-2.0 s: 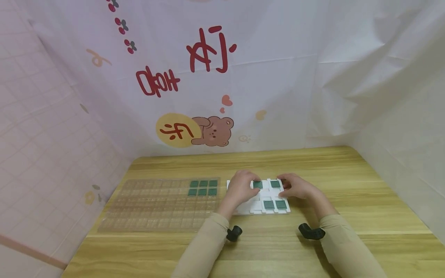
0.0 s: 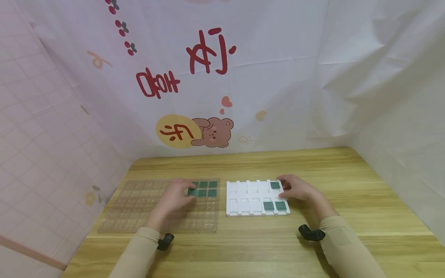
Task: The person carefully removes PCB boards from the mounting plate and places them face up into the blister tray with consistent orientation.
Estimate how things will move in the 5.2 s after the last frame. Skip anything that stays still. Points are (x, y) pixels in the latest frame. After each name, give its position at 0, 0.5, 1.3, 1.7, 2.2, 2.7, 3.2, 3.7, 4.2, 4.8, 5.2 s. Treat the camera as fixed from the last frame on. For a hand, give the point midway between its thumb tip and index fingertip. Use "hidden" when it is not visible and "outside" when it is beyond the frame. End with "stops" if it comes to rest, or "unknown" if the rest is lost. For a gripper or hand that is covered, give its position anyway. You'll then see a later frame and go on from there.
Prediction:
small green square PCB: (193, 192) (189, 197) (189, 201) stops
left hand: (194, 194) (190, 200) (191, 203) (191, 203) (191, 203) (191, 204) (190, 199) (194, 195) (205, 194) (222, 196) (239, 198)

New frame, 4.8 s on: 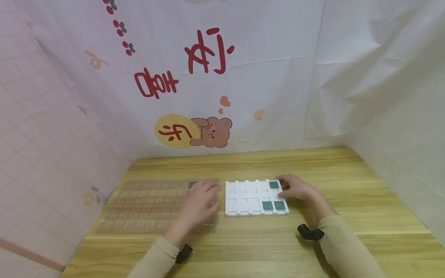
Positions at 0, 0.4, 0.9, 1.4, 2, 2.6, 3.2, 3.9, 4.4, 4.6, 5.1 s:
left hand: (221, 196) (238, 198) (253, 200) (266, 202) (270, 202) (271, 205) (269, 208) stops

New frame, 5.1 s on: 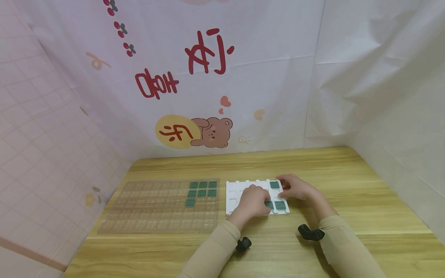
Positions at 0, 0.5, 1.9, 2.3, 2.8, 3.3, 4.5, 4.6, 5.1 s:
small green square PCB: (269, 205) (269, 204) (265, 201) (255, 199) (243, 197) (228, 196) (202, 195) (201, 195) (196, 196)
left hand: (268, 208) (269, 208) (266, 203) (256, 201) (246, 199) (230, 198) (205, 197) (203, 197) (198, 199)

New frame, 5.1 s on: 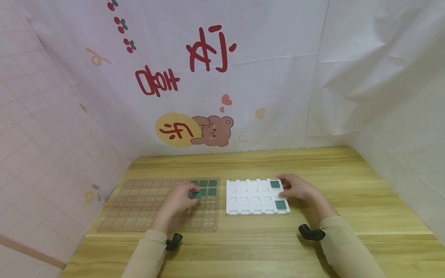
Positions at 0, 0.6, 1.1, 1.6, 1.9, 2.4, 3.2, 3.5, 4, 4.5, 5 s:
left hand: (198, 197) (201, 199) (202, 201) (203, 201) (202, 202) (202, 202) (205, 197) (211, 190) (223, 186) (244, 190) (263, 191)

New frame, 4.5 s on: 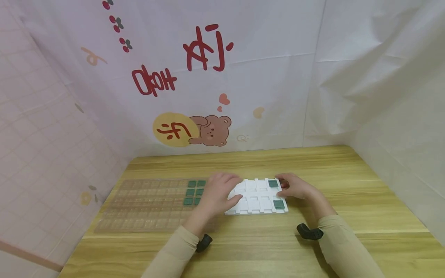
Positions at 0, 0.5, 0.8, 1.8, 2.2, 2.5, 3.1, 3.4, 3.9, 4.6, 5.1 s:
left hand: (242, 189) (261, 190) (269, 187) (277, 179) (276, 181) (276, 182) stops

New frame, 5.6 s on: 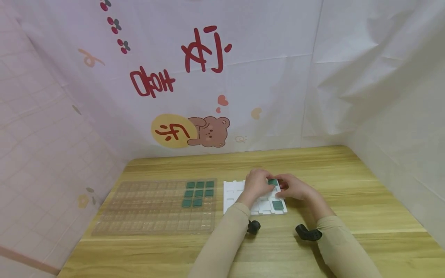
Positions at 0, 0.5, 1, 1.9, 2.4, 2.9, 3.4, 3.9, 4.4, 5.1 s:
small green square PCB: (273, 182) (272, 182) (268, 183) (250, 185) (236, 187) (222, 190) (211, 192) (206, 196) (206, 199) (207, 202)
left hand: (276, 183) (275, 183) (271, 184) (253, 187) (238, 189) (224, 192) (213, 195) (209, 198) (209, 202) (210, 203)

